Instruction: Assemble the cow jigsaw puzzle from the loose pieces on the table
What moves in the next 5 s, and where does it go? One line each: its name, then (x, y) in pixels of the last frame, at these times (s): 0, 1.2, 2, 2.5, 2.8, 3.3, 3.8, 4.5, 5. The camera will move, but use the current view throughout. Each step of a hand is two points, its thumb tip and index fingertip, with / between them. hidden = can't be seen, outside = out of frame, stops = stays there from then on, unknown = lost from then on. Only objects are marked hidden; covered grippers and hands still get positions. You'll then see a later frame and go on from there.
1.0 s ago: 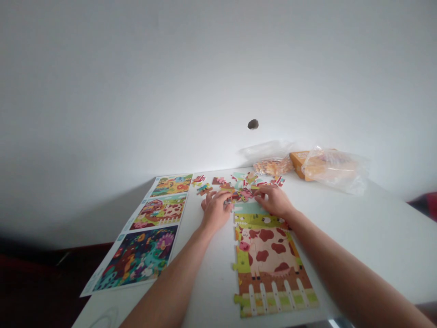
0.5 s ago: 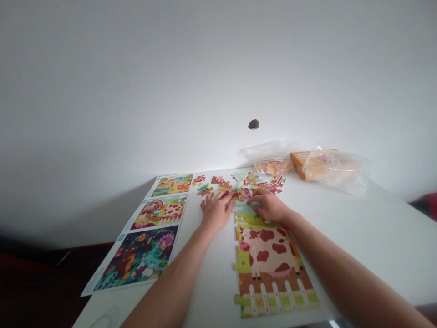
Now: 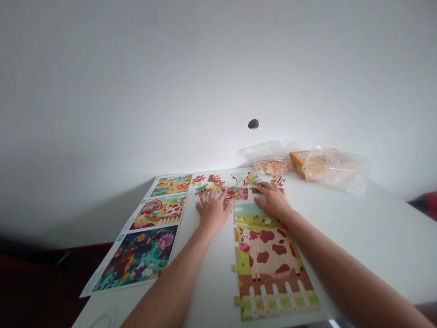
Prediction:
left hand: (230, 202)/(226, 192) (233, 204)/(232, 191) (240, 209)/(244, 202) (240, 209)/(243, 200) (235, 205)/(235, 195) (234, 205)/(236, 195) (242, 213)/(245, 202) stops
right hand: (257, 198)/(254, 189) (258, 193)/(261, 189) (259, 188)/(263, 186) (260, 192)/(261, 189) (261, 192)/(262, 190) (261, 192)/(262, 190) (265, 192)/(261, 183) (284, 185)/(282, 180) (283, 186)/(283, 185)

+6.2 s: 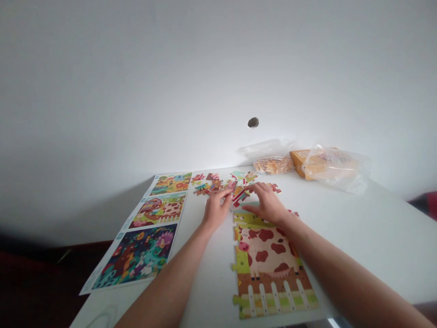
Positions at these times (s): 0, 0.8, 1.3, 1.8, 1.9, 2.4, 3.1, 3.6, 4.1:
red and blue striped puzzle piece: (239, 195) (228, 190) hidden hidden hidden hidden hidden hidden hidden
left hand: (231, 195)/(234, 190) (222, 192)/(223, 188) (235, 201)/(238, 192) (238, 203)/(234, 189) (241, 206)/(238, 189) (246, 219)/(254, 212) (248, 219)/(254, 213) (248, 220)/(254, 213) (248, 217)/(251, 210)
right hand: (244, 207)/(244, 191) (250, 210)/(250, 202) (249, 209)/(240, 194) (248, 206)/(236, 195) (249, 201)/(240, 191) (263, 192)/(254, 189) (272, 192)/(264, 189) (267, 192)/(260, 184) (251, 204)/(244, 196)

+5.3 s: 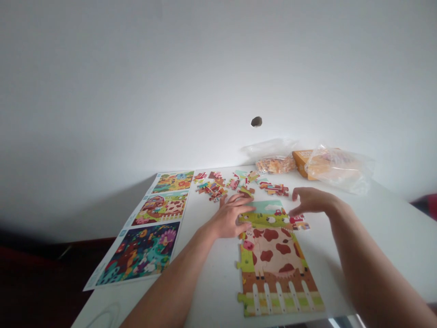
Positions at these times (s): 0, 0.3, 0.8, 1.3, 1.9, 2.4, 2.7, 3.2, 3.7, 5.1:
red barn puzzle piece: (298, 221) (296, 215) (287, 199) stops
left hand: (250, 226)/(256, 210) (250, 227)/(256, 211) (255, 229)/(260, 212) (225, 198)/(223, 192) (236, 203)/(234, 191) (233, 201)/(241, 189) (235, 201)/(237, 195) (228, 200)/(229, 197) (222, 198)/(226, 194) (237, 202)/(239, 194)
right hand: (291, 214)/(292, 201) (295, 221)/(296, 210) (286, 195)/(288, 189) (253, 201)/(251, 197) (259, 195)/(258, 195) (247, 204)/(240, 192) (249, 205)/(247, 193) (251, 207)/(256, 202) (261, 191)/(264, 190) (249, 199)/(250, 182)

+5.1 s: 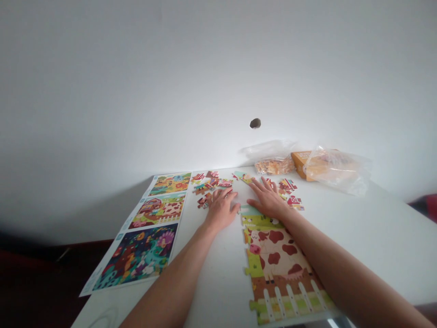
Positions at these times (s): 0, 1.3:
pale green and yellow puzzle piece: (241, 176) (241, 186)
left hand: (237, 204)/(239, 195) (227, 202)/(237, 189)
right hand: (249, 200)/(250, 184) (245, 210)/(241, 194)

